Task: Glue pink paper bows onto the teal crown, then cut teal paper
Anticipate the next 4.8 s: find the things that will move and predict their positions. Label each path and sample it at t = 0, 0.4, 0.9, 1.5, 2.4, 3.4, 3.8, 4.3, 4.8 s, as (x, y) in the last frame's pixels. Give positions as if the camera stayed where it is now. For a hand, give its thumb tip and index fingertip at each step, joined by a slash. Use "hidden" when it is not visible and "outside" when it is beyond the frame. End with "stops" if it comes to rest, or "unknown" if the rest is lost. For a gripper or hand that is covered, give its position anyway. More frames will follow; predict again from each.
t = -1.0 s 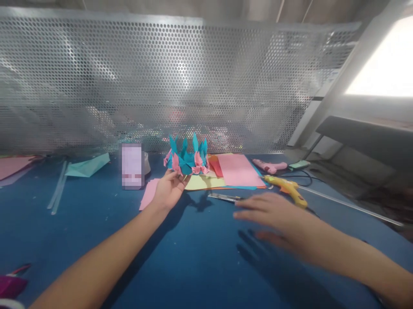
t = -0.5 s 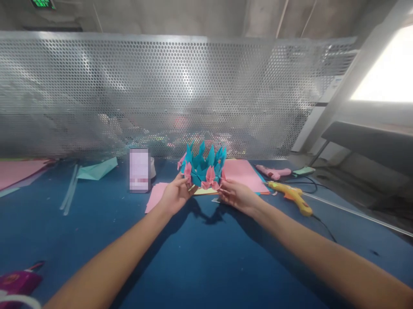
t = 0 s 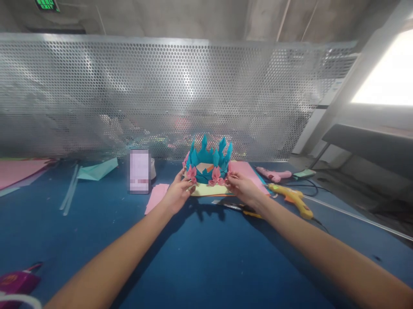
teal paper crown with pink bows: (209, 165) (202, 161) (195, 173) (195, 161) (197, 164) stops
teal paper sheet: (260, 178) (260, 178) (260, 178) (260, 178) (260, 178) (260, 178) (245, 190) stops
yellow hot glue gun: (293, 198) (293, 198) (293, 198) (293, 198) (293, 198) (293, 198) (277, 189) (294, 197) (299, 195)
left hand: (193, 184)/(188, 170) (186, 172)/(190, 177) (186, 186)/(181, 186) (187, 178)/(182, 175) (205, 205)/(211, 203) (198, 196)/(204, 195) (196, 194)/(202, 189) stops

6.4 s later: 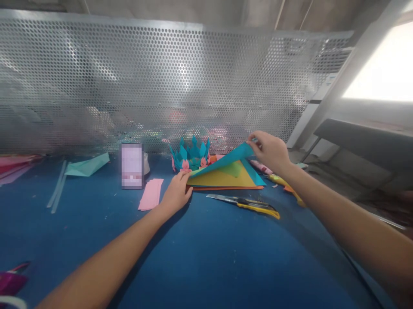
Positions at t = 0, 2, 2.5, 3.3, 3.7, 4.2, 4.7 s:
teal paper sheet: (226, 160) hidden outside (187, 233) (212, 208) (213, 224) (210, 204)

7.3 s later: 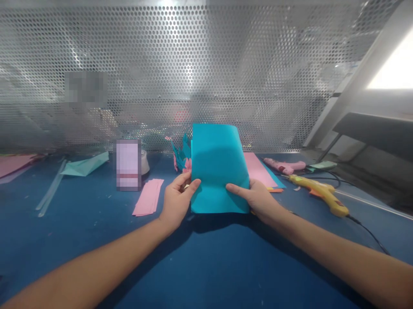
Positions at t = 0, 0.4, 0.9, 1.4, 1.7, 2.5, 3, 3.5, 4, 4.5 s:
teal paper sheet: (219, 169) (219, 170) (217, 170) (227, 176) (231, 177) (231, 178) (223, 178) (231, 178) (200, 157) (202, 161)
yellow utility knife: (290, 221) (290, 221) (290, 221) (290, 221) (290, 221) (290, 221) (290, 221) (290, 221) (249, 209) (250, 212)
left hand: (200, 180)/(196, 172) (199, 181)/(200, 175) (205, 187)/(201, 173) (215, 197)/(212, 180) (217, 201)/(214, 181) (217, 204)/(216, 184) (209, 195)/(207, 178) (213, 202)/(214, 180) (190, 175)/(178, 151) (190, 176)/(181, 156)
right hand: (226, 185)/(225, 181) (226, 185)/(226, 180) (231, 192)/(235, 183) (223, 218)/(217, 220) (222, 226)/(214, 227) (219, 230)/(214, 230) (227, 230)/(223, 233) (240, 167)/(232, 166) (235, 177)/(223, 184) (222, 211)/(204, 210)

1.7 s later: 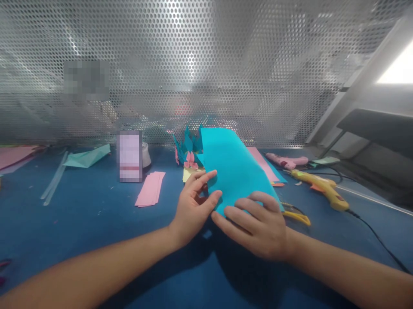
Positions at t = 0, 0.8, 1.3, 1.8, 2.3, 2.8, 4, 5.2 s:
teal paper sheet: (235, 169) (235, 170) (226, 170) (234, 170) (203, 148) (205, 153) (203, 151) (189, 119)
yellow utility knife: (294, 214) (294, 214) (294, 214) (294, 214) (252, 200) (254, 203) stops
left hand: (220, 193)/(217, 173) (220, 195)/(219, 176) (212, 187)/(210, 170) (216, 193)/(217, 172) (193, 166)/(181, 143) (193, 168)/(183, 148) (189, 167)/(180, 148) (167, 140)/(162, 121)
right hand: (224, 216)/(217, 217) (221, 220)/(216, 220) (230, 220)/(225, 223) (243, 159)/(235, 159) (238, 169)/(226, 176) (224, 203)/(206, 201) unknown

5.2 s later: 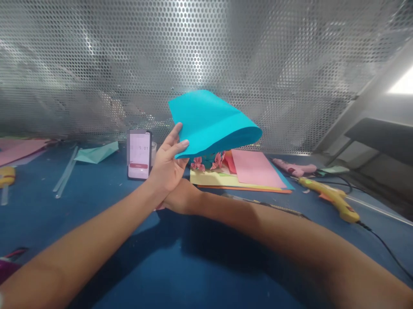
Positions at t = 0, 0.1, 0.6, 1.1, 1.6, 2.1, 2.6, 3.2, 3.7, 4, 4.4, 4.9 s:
teal paper sheet: (211, 124) (211, 122) (227, 145) (218, 199) (220, 210) (223, 211) (220, 209) (221, 209) (220, 209) (219, 209) (221, 209) (228, 209)
pink paper strip: hidden (159, 205) (222, 214) hidden hidden hidden hidden hidden hidden hidden hidden hidden
left hand: (189, 142)/(184, 124) (188, 141)/(183, 121) (208, 161)/(201, 138) (203, 211)/(196, 181) (207, 225)/(205, 195) (209, 227)/(209, 200) (206, 232)/(206, 210) (204, 244)/(203, 214) (205, 247)/(203, 213) (204, 251)/(203, 215) (206, 255)/(207, 215) (225, 251)/(226, 224)

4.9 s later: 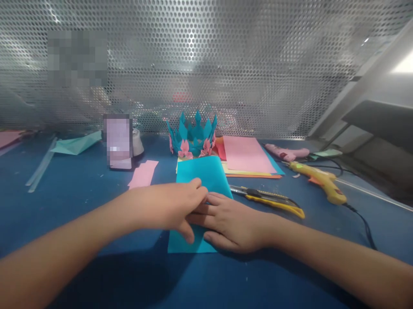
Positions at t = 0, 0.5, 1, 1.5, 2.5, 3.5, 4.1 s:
teal paper sheet: (200, 197) (200, 201) (205, 206) (207, 205) (204, 205) stops
yellow utility knife: (267, 198) (267, 198) (248, 191) (259, 175) (230, 157) stops
left hand: (190, 244)/(196, 214) (230, 204)/(230, 207) (224, 213)/(231, 211) (223, 212)/(230, 209) (219, 213)/(227, 207) (215, 213)/(219, 202) (224, 214)/(236, 205)
right hand: (205, 239)/(184, 223) (208, 238)/(186, 221) (244, 188)/(241, 186) (251, 167)/(255, 169) (225, 175)/(229, 175) (225, 182)/(230, 180) (246, 241)/(254, 241)

